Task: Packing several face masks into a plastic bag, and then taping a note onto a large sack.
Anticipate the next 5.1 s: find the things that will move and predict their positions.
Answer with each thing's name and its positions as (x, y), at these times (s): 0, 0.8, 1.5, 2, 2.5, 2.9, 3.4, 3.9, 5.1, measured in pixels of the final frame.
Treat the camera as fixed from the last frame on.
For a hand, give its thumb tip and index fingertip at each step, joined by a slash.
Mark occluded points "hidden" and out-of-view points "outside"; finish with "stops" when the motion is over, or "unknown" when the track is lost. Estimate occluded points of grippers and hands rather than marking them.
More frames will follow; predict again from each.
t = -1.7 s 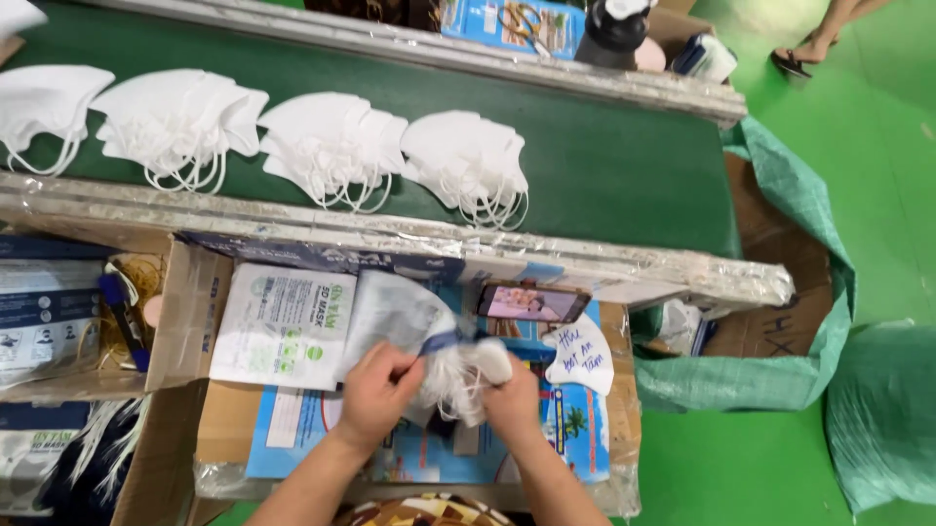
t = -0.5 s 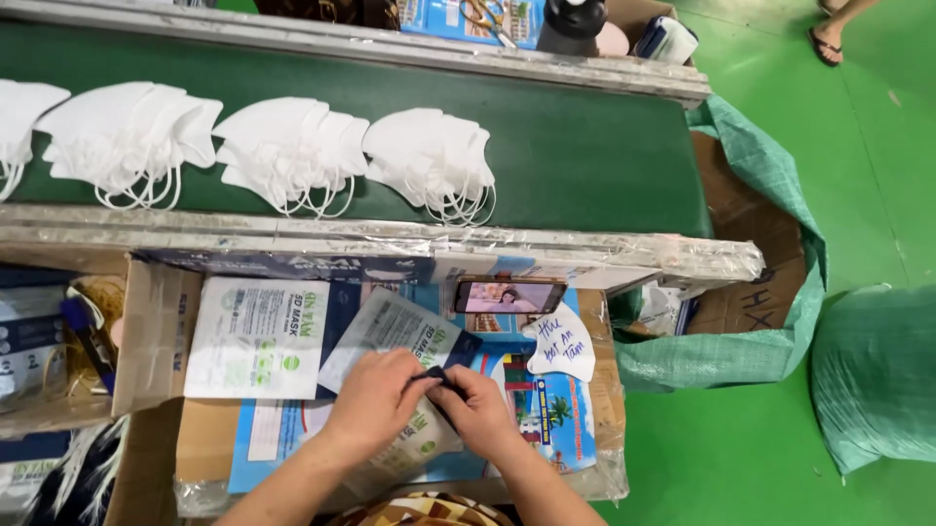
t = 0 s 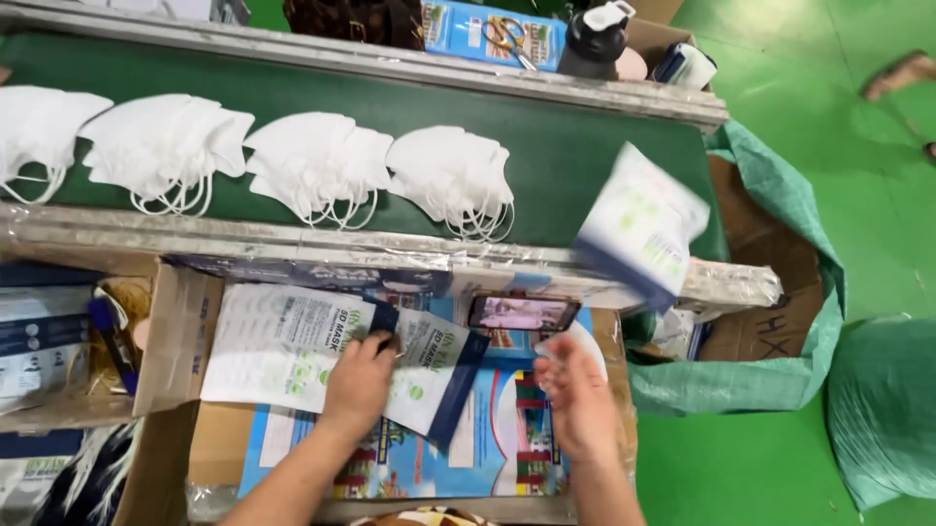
stack of white face masks: (450, 172) (496, 131) (485, 320) (490, 346) (489, 351) (470, 356) (477, 347) hidden hidden
stack of white face masks: (317, 162) (317, 162) (317, 162) (317, 162) (317, 162) (317, 162) (317, 162) (317, 162) (516, 284)
white and navy plastic mask bag: (641, 226) (755, 162) (755, 162) (755, 162) (755, 162) hidden hidden hidden hidden
white and navy plastic mask bag: (421, 371) (347, 284) (347, 284) (347, 284) (346, 305) (410, 294) (447, 375) (471, 363) hidden
left hand: (390, 362)/(388, 349) (523, 193)/(487, 132) (445, 359)/(436, 271) (456, 380)/(477, 322) (393, 327)/(388, 324) (434, 363)/(423, 358) (444, 341)/(436, 322) (447, 345)/(437, 343) (466, 302)/(473, 282)
right hand: (579, 355)/(565, 339) (499, 390)/(494, 378) (485, 378)/(516, 319) (501, 387)/(495, 363) (513, 382)/(504, 362) (468, 371)/(471, 346) (455, 401)/(451, 385) (476, 387)/(475, 369) (541, 359)/(533, 318)

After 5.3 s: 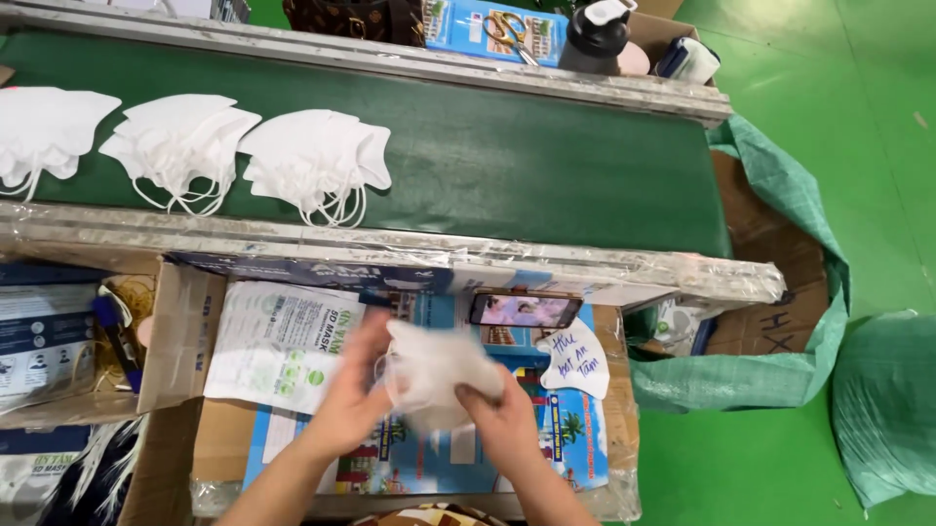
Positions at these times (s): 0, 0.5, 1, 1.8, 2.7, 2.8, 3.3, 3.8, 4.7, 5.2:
stack of white face masks: (436, 373) (429, 391) (444, 412) (434, 408) (500, 375) (452, 401) (471, 387) hidden hidden hidden
white and navy plastic mask bag: (290, 348) (290, 348) (290, 348) (290, 348) (306, 327) (304, 331) (386, 370) (400, 448) (423, 456) (428, 446)
left hand: (404, 389)/(394, 332) (395, 413)/(420, 348) (426, 425)/(438, 361) (420, 425)/(433, 381) (368, 348)/(365, 328) (362, 338)/(356, 330) (424, 403)/(415, 401) (422, 387)/(416, 384) (441, 411)/(438, 403) (426, 387)/(425, 375)
right hand: (461, 396)/(464, 374) (445, 406)/(446, 383) (427, 427)/(436, 383) (428, 416)/(431, 380) (505, 385)/(504, 379) (476, 401)/(475, 384) (449, 395)/(450, 385) (438, 439)/(429, 425) (453, 411)/(452, 405) (474, 408)/(472, 403)

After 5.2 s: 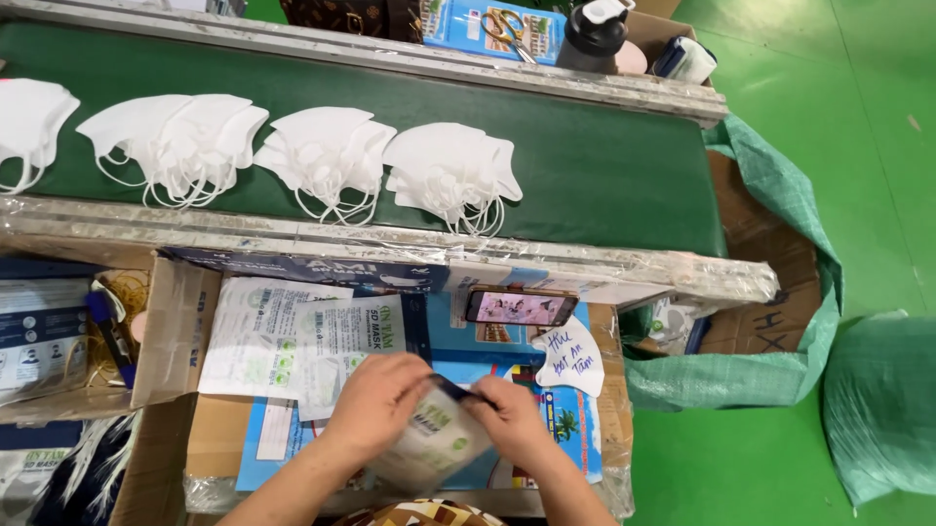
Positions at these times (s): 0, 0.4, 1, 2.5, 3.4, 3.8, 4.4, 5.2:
stack of white face masks: (450, 171) (450, 171) (411, 181) (428, 386) (441, 379) (438, 383) (436, 377) (425, 377)
white and navy plastic mask bag: (430, 434) (684, 188) (676, 159) (676, 159) (676, 159) hidden hidden hidden
white and navy plastic mask bag: (358, 346) (318, 338) (229, 354) (229, 354) (280, 340) (361, 341) (366, 351) (385, 428)
left hand: (426, 384)/(425, 372) (404, 396)/(400, 362) (464, 221)/(427, 158) (415, 379)/(438, 336) (344, 333)/(335, 331) (403, 384)/(393, 381) (413, 396)/(407, 376) (407, 362)/(404, 366)
right hand: (477, 404)/(475, 400) (577, 347)/(561, 329) (436, 421)/(436, 410) (435, 399)/(442, 359) (467, 406)/(450, 376) (448, 378)/(453, 360) (438, 396)/(437, 381) (437, 416)/(428, 400)

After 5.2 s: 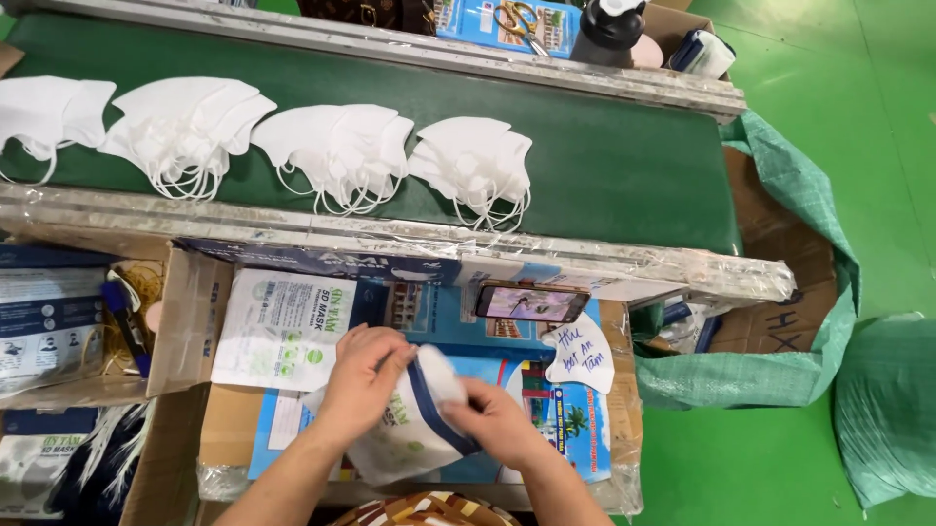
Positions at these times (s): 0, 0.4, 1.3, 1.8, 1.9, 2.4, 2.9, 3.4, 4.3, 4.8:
stack of white face masks: (471, 164) (471, 164) (477, 161) (450, 362) (437, 376) (547, 428) (434, 382) (437, 366) hidden hidden
white and navy plastic mask bag: (398, 427) (406, 432) (721, 203) hidden hidden hidden hidden hidden hidden hidden
white and navy plastic mask bag: (295, 329) (295, 329) (295, 329) (295, 329) (295, 329) (255, 327) (269, 339) (348, 363) (390, 438) (574, 268)
left hand: (420, 359)/(416, 362) (425, 382)/(416, 381) (470, 194)/(468, 172) (420, 390)/(419, 306) (420, 405)/(438, 319) (357, 351)/(350, 315) (346, 325)/(335, 327) (415, 381)/(406, 380) (419, 391)/(416, 381) (431, 260)/(403, 211)
right hand: (448, 414)/(438, 397) (448, 410)/(451, 378) (528, 385)/(518, 365) (460, 388)/(479, 336) (433, 405)/(465, 336) (516, 409)/(511, 392) (456, 409)/(448, 389) (428, 393)/(423, 377) (437, 400)/(438, 384) (573, 345)/(559, 325)

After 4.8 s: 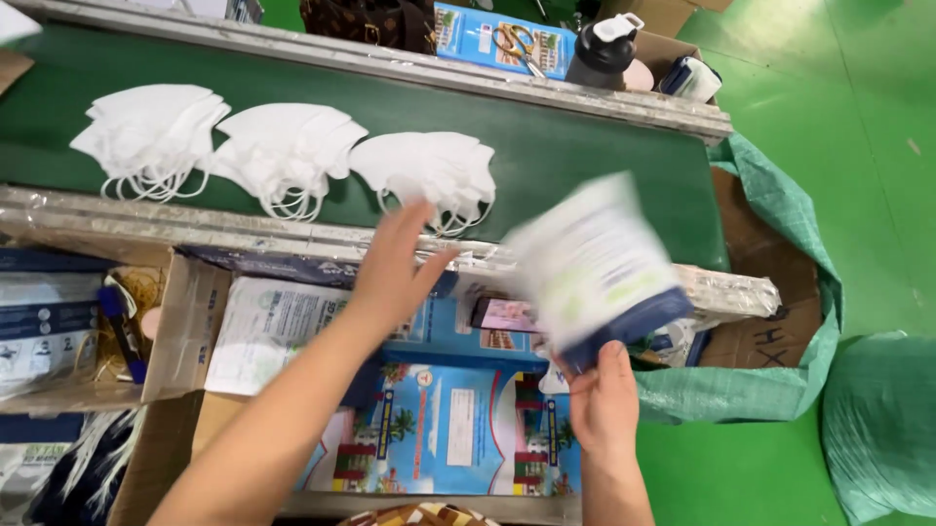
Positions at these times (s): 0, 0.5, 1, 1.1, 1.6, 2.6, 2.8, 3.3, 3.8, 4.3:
stack of white face masks: (426, 172) (498, 233) (465, 366) (451, 371) (386, 419) (444, 396) (442, 400) (509, 360) (441, 384) (429, 385)
white and navy plastic mask bag: (600, 273) (726, 218) hidden hidden hidden hidden hidden hidden hidden hidden
white and navy plastic mask bag: (278, 336) (278, 336) (278, 336) (278, 336) (278, 336) (278, 336) (278, 336) (298, 332) (363, 328) (376, 416)
left hand: (458, 259)/(433, 209) (475, 262)/(479, 242) (425, 369)/(433, 331) (405, 367)/(405, 311) (378, 428)/(392, 408) (426, 419)/(436, 344) (422, 385)/(435, 355) (377, 356)/(375, 337) (404, 366)/(398, 372) (408, 365)/(399, 357)
right hand: (595, 350)/(580, 330) (551, 368)/(553, 336) (470, 385)/(468, 362) (467, 391)/(465, 370) (485, 363)/(494, 344) (434, 418)/(446, 369) (425, 425)/(435, 380) (512, 385)/(513, 363) (454, 386)/(456, 371) (418, 418)/(416, 394)

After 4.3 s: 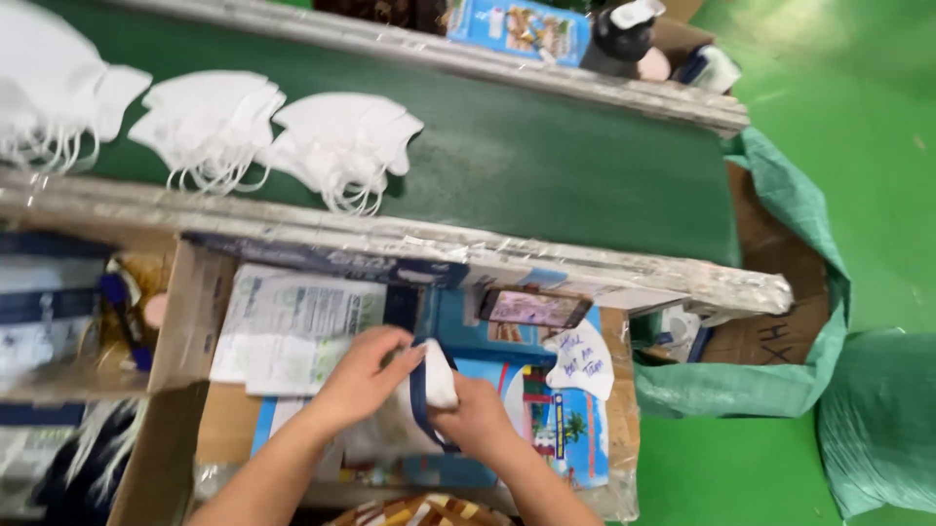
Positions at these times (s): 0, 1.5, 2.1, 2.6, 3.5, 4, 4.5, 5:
stack of white face masks: (345, 143) (493, 273) (474, 365) (521, 349) (479, 365) (480, 350) (445, 380) (479, 353)
white and navy plastic mask bag: (395, 412) (744, 166) hidden hidden hidden hidden hidden hidden
white and navy plastic mask bag: (319, 335) (319, 335) (319, 335) (342, 305) (308, 300) (367, 321) (398, 307) (398, 348)
left hand: (419, 355)/(410, 347) (451, 291)/(455, 272) (452, 367)/(480, 315) (405, 327)/(404, 307) (370, 300)/(363, 285) (418, 344)/(409, 338) (430, 355)/(427, 352) (443, 357)/(436, 355)
right hand: (427, 408)/(425, 384) (540, 357)/(558, 307) (455, 379)/(468, 344) (521, 371)/(521, 355) (495, 391)/(477, 351) (472, 354)/(478, 342) (441, 381)/(454, 356) (444, 384)/(443, 372)

